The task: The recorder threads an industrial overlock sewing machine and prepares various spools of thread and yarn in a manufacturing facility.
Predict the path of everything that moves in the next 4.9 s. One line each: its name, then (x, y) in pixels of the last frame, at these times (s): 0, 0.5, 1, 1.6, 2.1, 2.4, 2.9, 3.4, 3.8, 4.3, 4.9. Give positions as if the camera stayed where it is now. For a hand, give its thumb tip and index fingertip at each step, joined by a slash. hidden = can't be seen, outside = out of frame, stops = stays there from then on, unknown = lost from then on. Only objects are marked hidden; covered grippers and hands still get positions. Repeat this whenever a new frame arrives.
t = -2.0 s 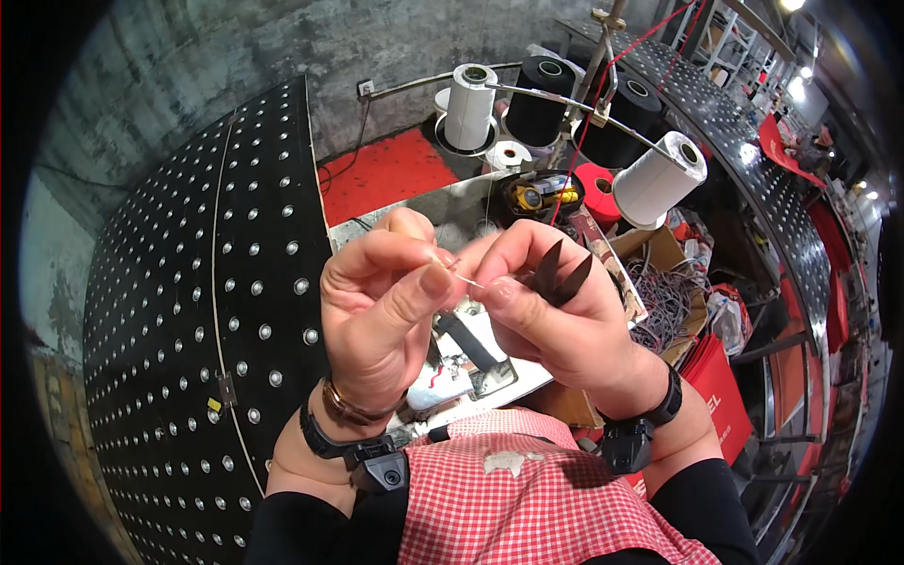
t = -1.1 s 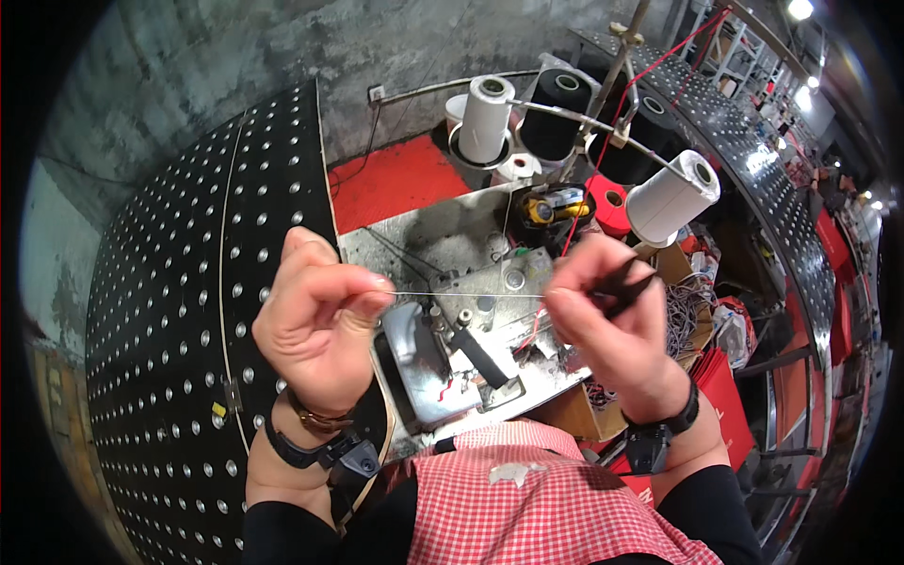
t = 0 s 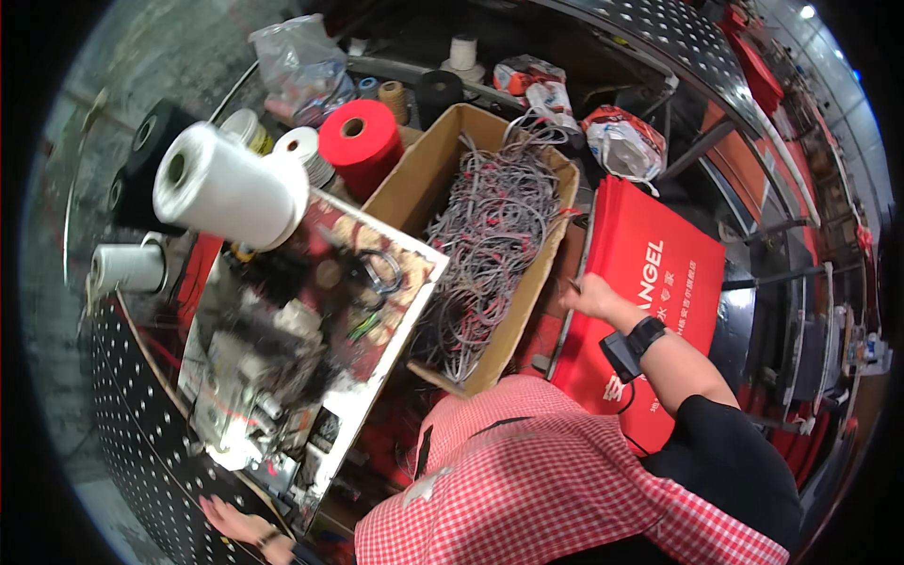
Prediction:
black thread snips with blue handles: (573, 285) hidden hidden hidden hidden hidden hidden (379, 50) (337, 67) (332, 50) outside
red yarn strand: (94, 407) (94, 407) (94, 407) (94, 407) (94, 407) (94, 407) (94, 407) (94, 407) (246, 277) (282, 223) (274, 211)
left hand: (210, 500)/(200, 497) (345, 423)/(341, 416) (467, 383)/(460, 379) (492, 383)/(478, 381) (535, 228)/(526, 221) (517, 161)/(504, 153) (390, 152)/(367, 157) (369, 89)/(332, 99) (362, 57)/(322, 69) (344, 88)/(343, 84) (359, 161)/(333, 179)
right hand: (563, 307)/(573, 303) (580, 249)/(579, 253) (542, 215)/(533, 207) (517, 145)/(517, 146) (552, 149)/(550, 147) (579, 100)/(577, 104) (507, 46)/(511, 53) (382, 53)/(379, 52) (344, 64)/(338, 70) (335, 46)/(333, 50) outside

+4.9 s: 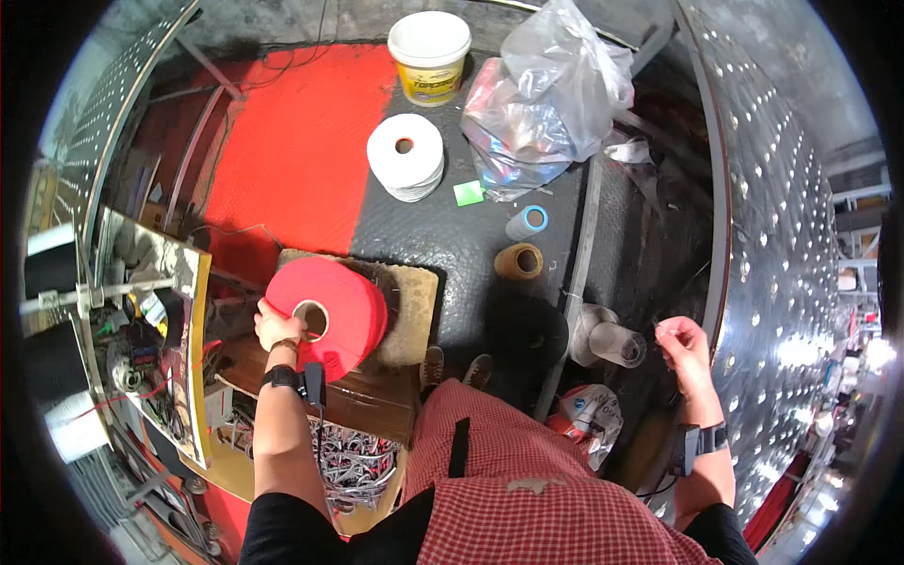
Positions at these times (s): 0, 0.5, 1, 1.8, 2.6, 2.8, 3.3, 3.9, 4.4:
black thread snips with blue handles: (668, 353) (733, 280) (734, 267) (733, 248) hidden hidden hidden hidden hidden
large red yarn spool: (325, 316) (453, 212) (482, 208) (477, 206) (477, 206) hidden hidden hidden hidden
left hand: (300, 323)/(266, 300) (428, 209)/(405, 166) (464, 209)/(445, 188) (445, 476)/(430, 451) outside outside outside (306, 559)/(316, 559) (263, 556)/(275, 558)
right hand: (658, 329)/(661, 327) (724, 286)/(747, 262) (734, 290)/(758, 277) (727, 249)/(745, 230) (418, 526)/(430, 516) (336, 521)/(339, 509) (234, 485)/(233, 472) (162, 438)/(162, 431) (143, 420)/(142, 416)

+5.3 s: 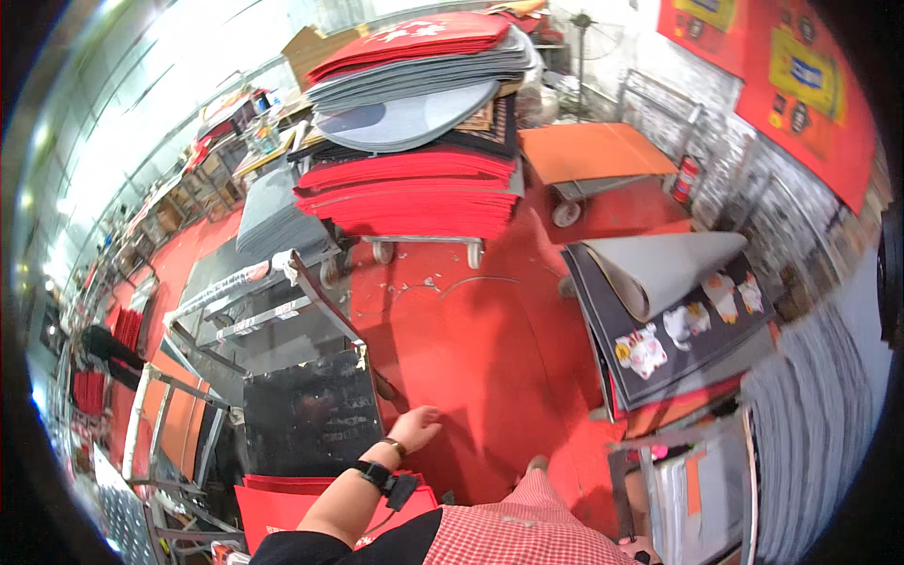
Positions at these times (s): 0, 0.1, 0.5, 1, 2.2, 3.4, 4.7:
black thread snips with blue handles: hidden hidden hidden (625, 217) (601, 214) (620, 230) (604, 125)
orange mat: (593, 151) (593, 151) (593, 151) (593, 151) (582, 167) (580, 169) (587, 99)
left hand: (437, 429)/(435, 414) (456, 416)/(454, 400) (457, 311)/(449, 301) (486, 122)/(486, 111) (551, 203)/(547, 209) (545, 196)/(530, 203) (502, 31)/(490, 31)
right hand: (628, 538)/(630, 539) (650, 500)/(652, 502) (635, 277)/(637, 280) (616, 220)/(620, 227) (597, 212)/(600, 215) (614, 229)/(616, 234) (598, 125)/(599, 127)

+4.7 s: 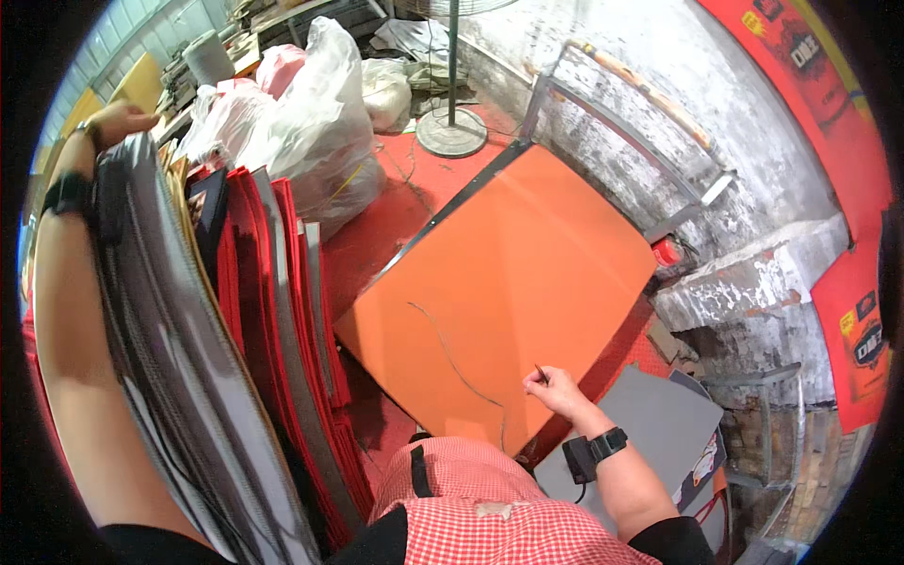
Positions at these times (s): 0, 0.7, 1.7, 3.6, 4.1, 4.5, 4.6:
black thread snips with blue handles: (542, 376) (631, 366) (260, 47) hidden hidden hidden hidden
large gray yarn spool: hidden hidden hidden (349, 134) (344, 128) (351, 114) (352, 111)
large translucent white plastic bag: (322, 141) (322, 141) (322, 141) (358, 160) (364, 134) (361, 122) (358, 122)
left hand: (156, 124)/(138, 131) (161, 112)/(148, 110) (213, 84)/(213, 71) unknown
right hand: (527, 381)/(528, 381) (611, 365)/(610, 366) (246, 42)/(231, 66) (368, 149)/(378, 149) (346, 119)/(343, 137) (368, 98)/(366, 122) (369, 96)/(367, 120)

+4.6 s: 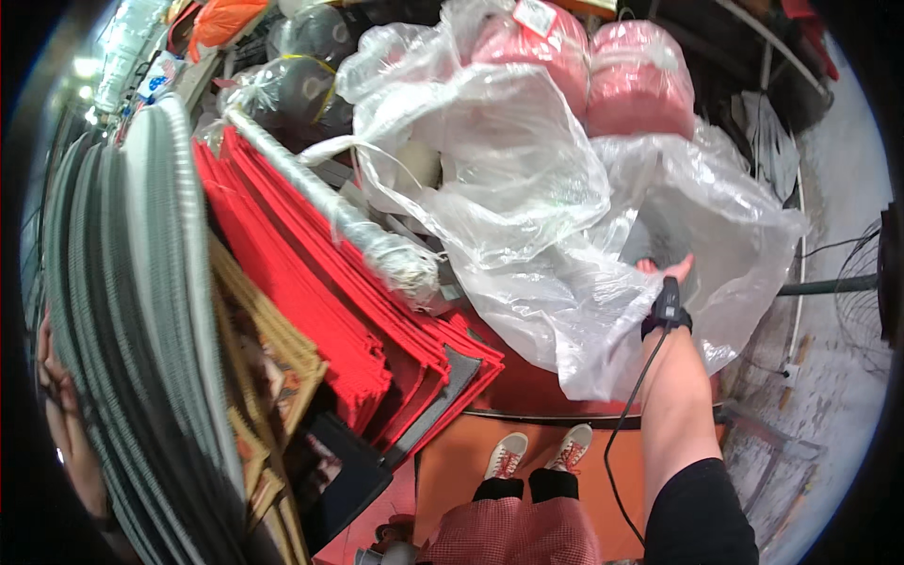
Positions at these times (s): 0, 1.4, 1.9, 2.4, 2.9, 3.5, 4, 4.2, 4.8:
large gray yarn spool: (661, 237) outside outside hidden outside outside outside outside outside
large translucent white plastic bag: (653, 257) (580, 221) (580, 221) hidden hidden hidden hidden hidden hidden
right hand: (695, 258)/(662, 261) outside outside unknown

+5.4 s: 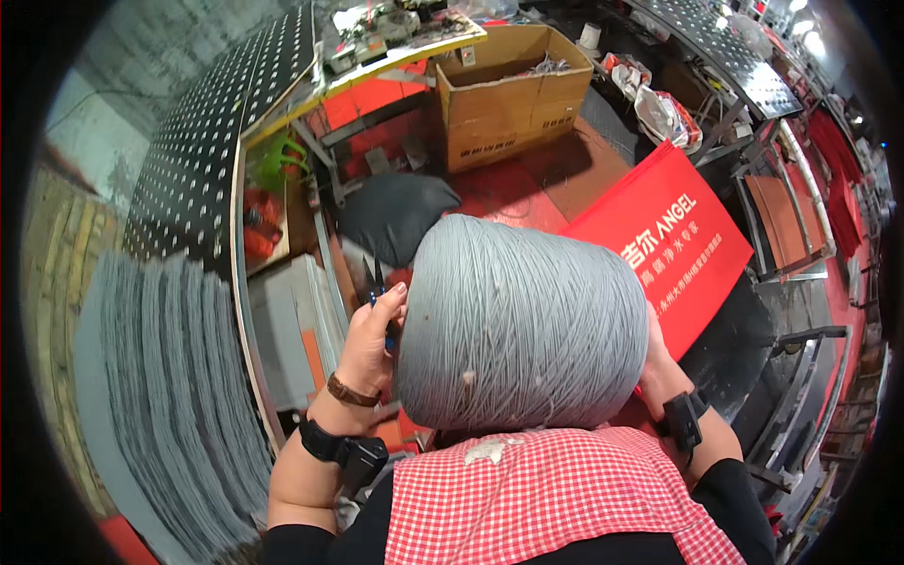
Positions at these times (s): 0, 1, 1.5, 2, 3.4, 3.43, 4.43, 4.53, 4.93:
black thread snips with blue handles: (377, 290) (495, 21) outside outside outside outside outside stops
large gray yarn spool: (523, 325) (564, 33) (620, 22) outside outside stops
left hand: (401, 285)/(411, 302) (498, 13)/(505, 21) outside/(571, 4) outside outside stops
right hand: (635, 292)/(601, 291) (636, 56)/(615, 57) (671, 46)/(655, 50) outside outside outside outside stops

